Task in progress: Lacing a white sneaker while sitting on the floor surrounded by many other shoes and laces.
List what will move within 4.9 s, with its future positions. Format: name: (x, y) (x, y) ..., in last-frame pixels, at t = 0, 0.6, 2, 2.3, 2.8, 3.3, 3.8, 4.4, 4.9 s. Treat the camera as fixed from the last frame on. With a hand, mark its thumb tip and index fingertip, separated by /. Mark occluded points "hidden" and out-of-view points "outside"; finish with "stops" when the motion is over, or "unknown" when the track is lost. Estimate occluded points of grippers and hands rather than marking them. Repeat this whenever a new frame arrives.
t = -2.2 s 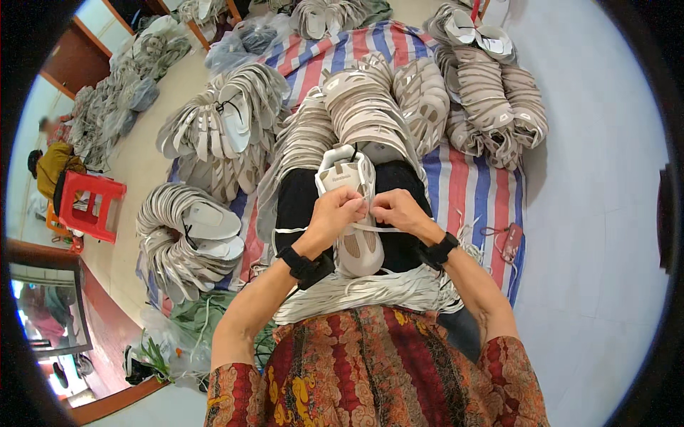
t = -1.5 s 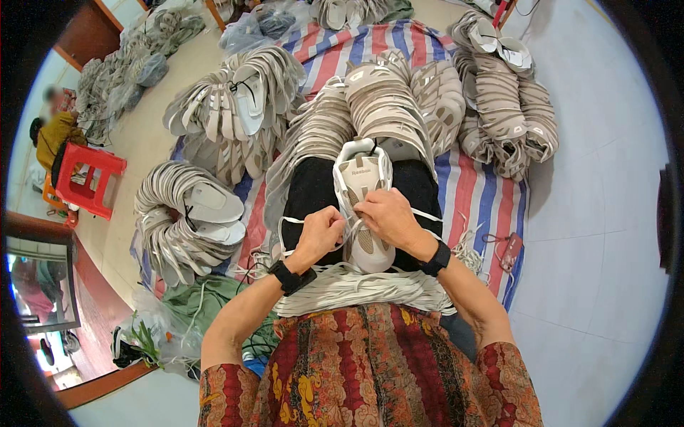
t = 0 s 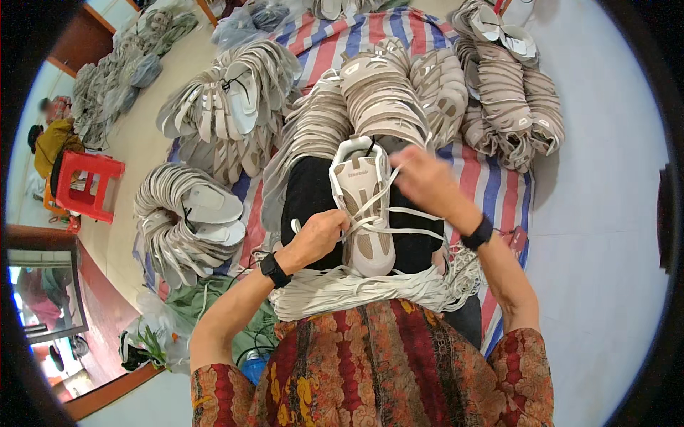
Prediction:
left hand: (339, 227)/(344, 226) (351, 230)/(350, 228) (370, 201)/(371, 196) (381, 206)/(380, 202) (163, 206)/(162, 206) (342, 205)/(335, 198) (259, 187)/(250, 183) (213, 233)/(207, 228) (343, 212)/(337, 213)
right hand: (410, 171)/(405, 161) (466, 128)/(462, 117) (391, 209)/(385, 190) (390, 211)/(389, 192) (403, 167)/(404, 163) (392, 243)/(390, 231) (421, 192)/(424, 204) (389, 207)/(388, 193) (385, 202)/(390, 198)

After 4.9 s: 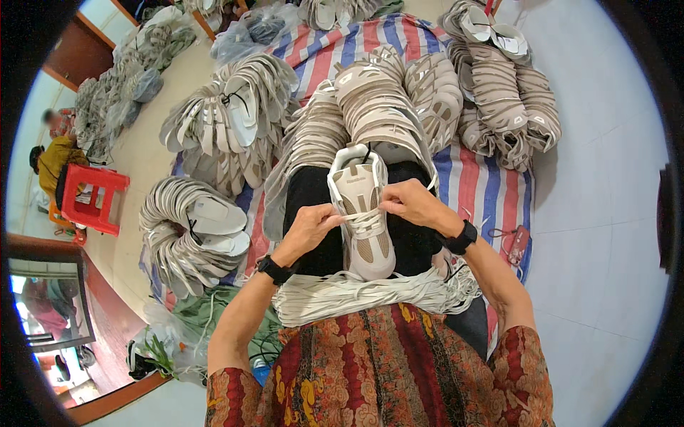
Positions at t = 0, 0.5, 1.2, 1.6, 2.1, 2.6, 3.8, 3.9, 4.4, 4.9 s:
white shoelace: (363, 219) (366, 218) (363, 223) (361, 219) (368, 220) (370, 222) (349, 227) (348, 227) (373, 221) (377, 221)
left hand: (340, 219)/(335, 221) (178, 274)/(180, 278) (107, 336)/(105, 335) (143, 253)/(137, 241) (361, 188)/(364, 189) (372, 196)/(373, 194) (342, 217)/(338, 219) (343, 218)/(336, 220) (368, 207)/(370, 205) (374, 206)/(372, 204)
right hand: (381, 207)/(385, 203) (544, 176)/(550, 177) (628, 203)/(629, 201) (472, 194)/(467, 177) (389, 207)/(387, 208) (383, 204)/(389, 208) (355, 215)/(351, 213) (355, 215)/(353, 213) (388, 186)/(381, 173) (382, 203)/(375, 190)

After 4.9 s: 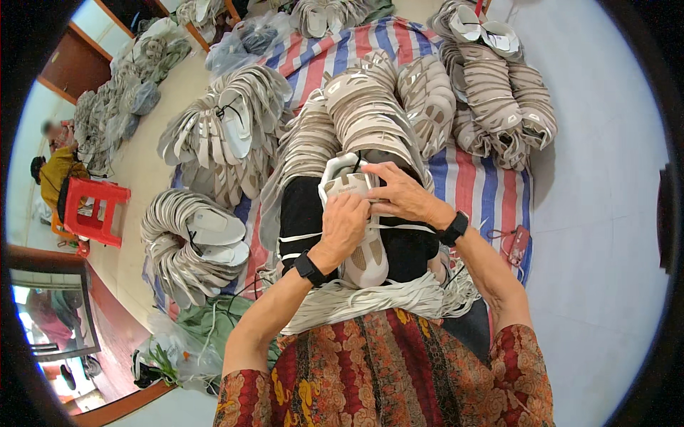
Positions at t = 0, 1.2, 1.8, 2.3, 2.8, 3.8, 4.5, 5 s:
white shoelace: (370, 228) (361, 220) (357, 222) (358, 220) (352, 223) (357, 221) stops
left hand: (367, 213)/(365, 211) (212, 202)/(213, 201) (326, 210)/(321, 205) (224, 190)/(219, 191) (275, 215)/(268, 200) (332, 213)/(323, 217) (310, 240)/(304, 227) (338, 246)/(342, 241)
right hand: (375, 210)/(367, 197) (497, 117)/(490, 122) (385, 248)/(381, 220) (399, 220)/(390, 212) (372, 258)/(378, 255) (384, 203)/(386, 216) (375, 207)/(373, 194) (486, 151)/(489, 152)

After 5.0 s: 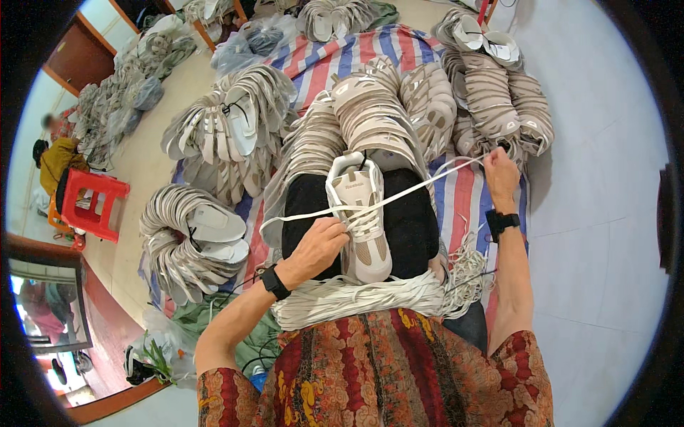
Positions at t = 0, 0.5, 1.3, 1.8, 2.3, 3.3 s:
white shoelace: (361, 216) (359, 217) (359, 215) (361, 215) (362, 214) (383, 285)
left hand: (342, 244)/(346, 238) (335, 214)/(332, 220) (338, 208)/(324, 210) (311, 221)/(307, 228) (152, 304)/(154, 305) unknown
right hand: (486, 154)/(489, 156) (379, 207)/(386, 205) (373, 205)/(374, 195) (416, 199)/(422, 205) (571, 153)/(577, 159) unknown

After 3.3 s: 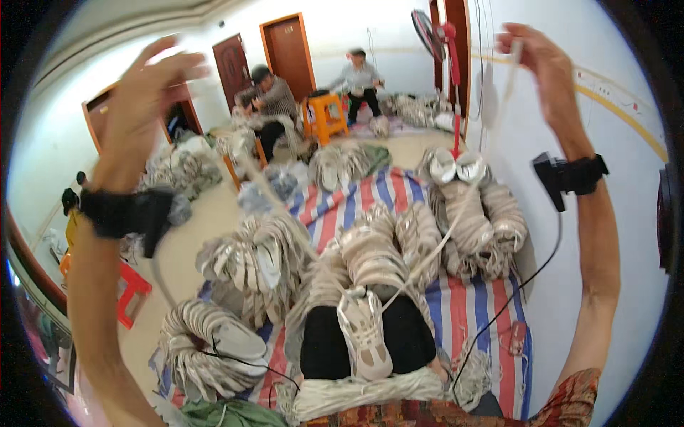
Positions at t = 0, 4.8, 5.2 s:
left hand: (183, 55)/(182, 42) (360, 345)/(357, 340) (359, 341)/(356, 339)

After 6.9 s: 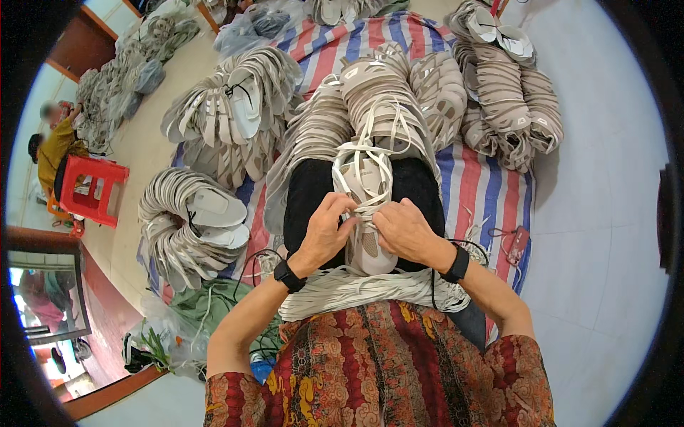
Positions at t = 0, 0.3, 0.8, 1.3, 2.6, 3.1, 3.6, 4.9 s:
left hand: (353, 219)/(354, 206) (352, 226)/(350, 219) (356, 227)/(355, 222) (354, 227)/(355, 222) (354, 226)/(358, 220) (361, 230)/(360, 226) (357, 233)/(356, 222) (355, 232)/(350, 224)
right hand: (381, 231)/(383, 223) (387, 222)/(387, 213) (396, 206)/(395, 202) (402, 206)/(401, 206) (395, 209)/(393, 208) (396, 208)/(393, 208) (396, 207)/(394, 206) (382, 225)/(381, 219)

